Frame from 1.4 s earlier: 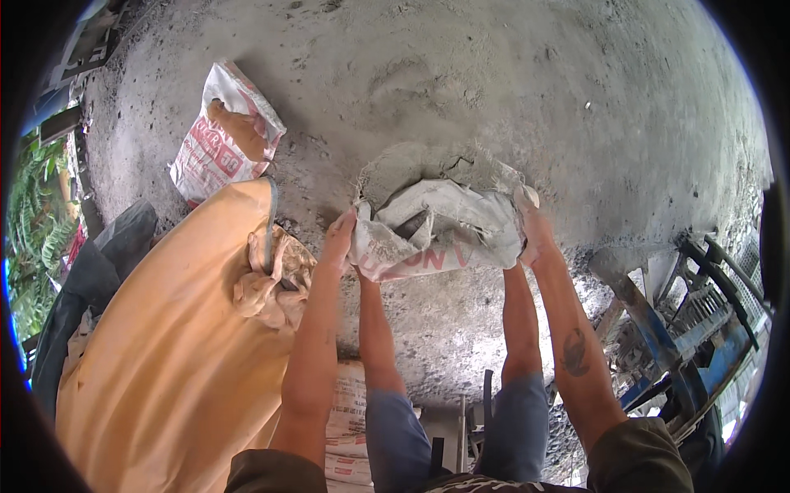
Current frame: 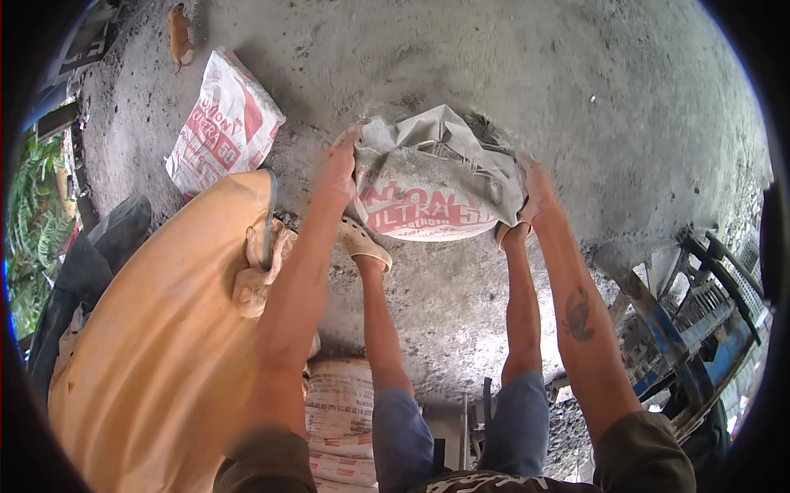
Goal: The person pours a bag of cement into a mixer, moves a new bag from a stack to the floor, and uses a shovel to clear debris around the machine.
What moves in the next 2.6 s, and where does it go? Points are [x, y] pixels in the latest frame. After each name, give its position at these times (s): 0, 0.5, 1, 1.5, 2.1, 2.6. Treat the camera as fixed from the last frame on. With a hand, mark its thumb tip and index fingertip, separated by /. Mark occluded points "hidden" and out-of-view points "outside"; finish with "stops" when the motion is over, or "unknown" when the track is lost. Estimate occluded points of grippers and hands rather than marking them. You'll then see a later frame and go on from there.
opened white cement bag with red print: [438, 179] [435, 184] [447, 187] [438, 185] [442, 179] [441, 216]
left hand: [341, 129]/[355, 126] [340, 160]/[353, 155] [353, 185]/[376, 185] [356, 183]/[382, 181] [358, 176]/[388, 171] [350, 227]/[367, 215]
right hand: [514, 151]/[496, 153] [516, 152]/[500, 156] [525, 139]/[512, 145] [517, 119]/[508, 124] [514, 109]/[503, 120] [535, 188]/[519, 186]

